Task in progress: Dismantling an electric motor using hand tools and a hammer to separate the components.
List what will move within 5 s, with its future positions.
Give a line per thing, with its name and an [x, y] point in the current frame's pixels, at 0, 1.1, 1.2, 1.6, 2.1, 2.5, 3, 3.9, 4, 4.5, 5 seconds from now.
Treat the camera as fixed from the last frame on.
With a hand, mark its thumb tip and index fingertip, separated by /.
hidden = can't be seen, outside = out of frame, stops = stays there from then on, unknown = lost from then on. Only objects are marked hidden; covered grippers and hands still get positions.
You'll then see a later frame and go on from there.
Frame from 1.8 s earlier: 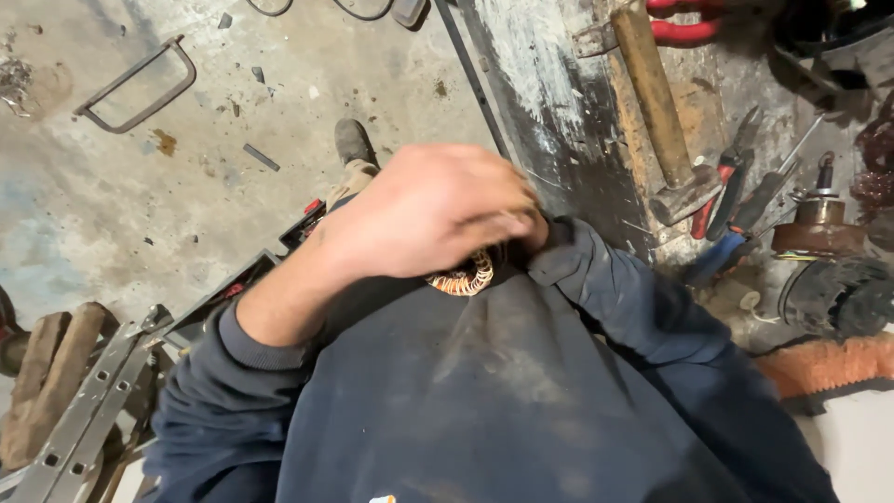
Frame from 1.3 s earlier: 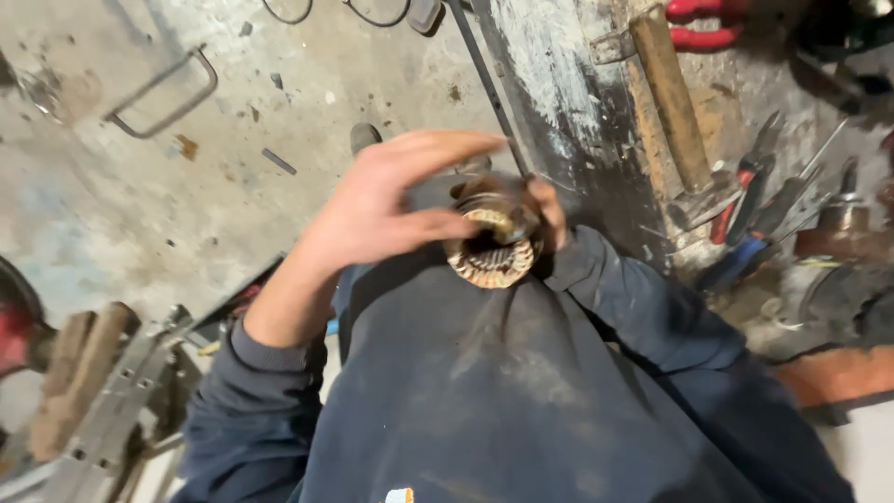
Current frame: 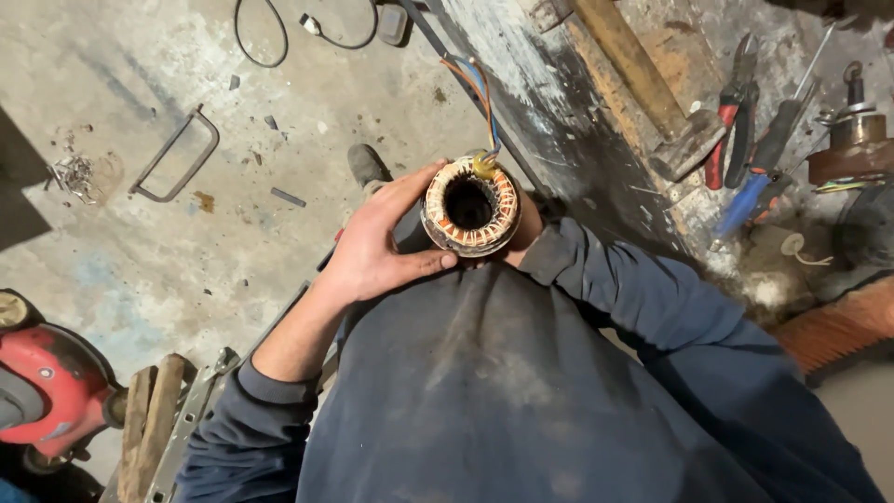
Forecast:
rusty motor stator with copper windings and wires: [471, 208] [447, 204] [436, 201] [440, 185] [440, 193] [438, 194] [441, 194] [477, 191] [477, 190] [491, 207] [490, 211]
left hand: [454, 261]/[441, 162] [442, 268]/[415, 146] [441, 262]/[399, 139] [437, 239]/[386, 140] [411, 241]/[391, 160] [410, 242]/[388, 166] [426, 249]/[395, 161] [444, 243]/[442, 179] [441, 240]/[442, 182] [454, 242]/[447, 211] [454, 248]/[456, 210]
right hand: [486, 164]/[444, 186] [489, 160]/[439, 168] [494, 160]/[434, 160] [488, 182]/[457, 144] [481, 197]/[464, 140] [480, 196]/[458, 141] [486, 166]/[446, 155] [519, 145]/[469, 146] [517, 146]/[464, 149] [508, 150]/[443, 183] [508, 154]/[446, 188]

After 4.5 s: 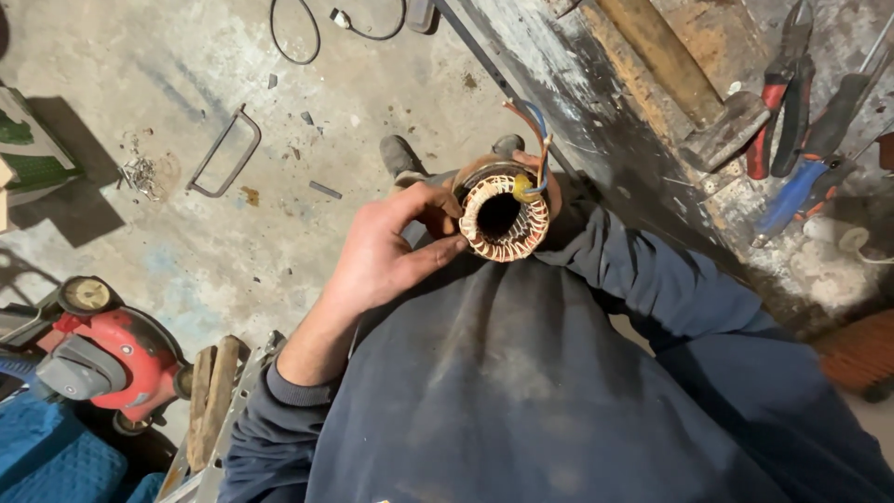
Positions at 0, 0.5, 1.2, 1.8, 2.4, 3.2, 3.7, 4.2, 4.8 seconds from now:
rusty motor stator with copper windings and wires: [501, 208] [501, 212] [497, 212] [502, 221] [498, 205] [470, 216] [470, 210] stops
left hand: [459, 244]/[451, 213] [459, 250]/[459, 213] [455, 249]/[451, 216] [502, 207]/[499, 188] [487, 192]/[480, 189] [446, 218]/[450, 191] [455, 212]/[451, 172] [456, 207]/[459, 181] [439, 217]/[452, 188]
right hand: [521, 149]/[456, 184] [523, 153]/[461, 189] [521, 151]/[458, 187] [524, 179]/[487, 197] [517, 151]/[477, 162] [495, 162]/[455, 173] stops

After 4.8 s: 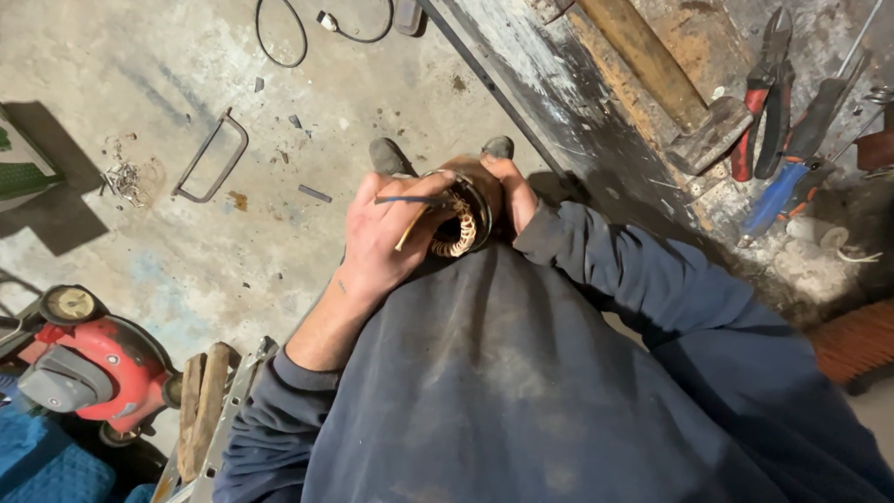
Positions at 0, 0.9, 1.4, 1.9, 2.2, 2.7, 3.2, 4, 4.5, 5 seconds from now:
rusty motor stator with copper windings and wires: [460, 208] [479, 193] [458, 199] [450, 201] [448, 197] [448, 204] [424, 213] [655, 187] outside outside
left hand: [433, 217]/[445, 189] [445, 245]/[423, 169] [467, 248]/[432, 146] [446, 224]/[405, 152] [423, 198]/[401, 151] [410, 207]/[405, 163] [377, 211]/[380, 156] [635, 210]/[705, 144] outside outside
right hand: [488, 156]/[445, 169] [525, 149]/[482, 150] [501, 157]/[455, 164] [490, 183]/[452, 174] [480, 198]/[469, 165] [477, 239]/[485, 153] [447, 265]/[468, 164] [605, 247]/[613, 208] [667, 237]/[670, 213] [686, 240]/[679, 226]

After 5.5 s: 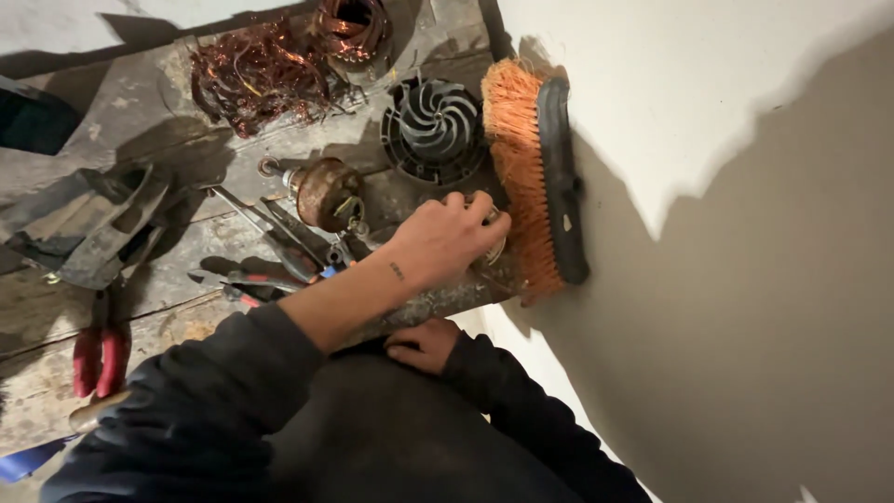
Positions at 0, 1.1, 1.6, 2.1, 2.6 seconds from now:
rusty motor stator with copper windings and wires: [482, 238] [418, 245] [418, 245] hidden hidden
left hand: [466, 250]/[497, 220] outside outside outside outside
right hand: [394, 357]/[391, 348] [418, 490]/[368, 482] [370, 475]/[349, 456] outside outside

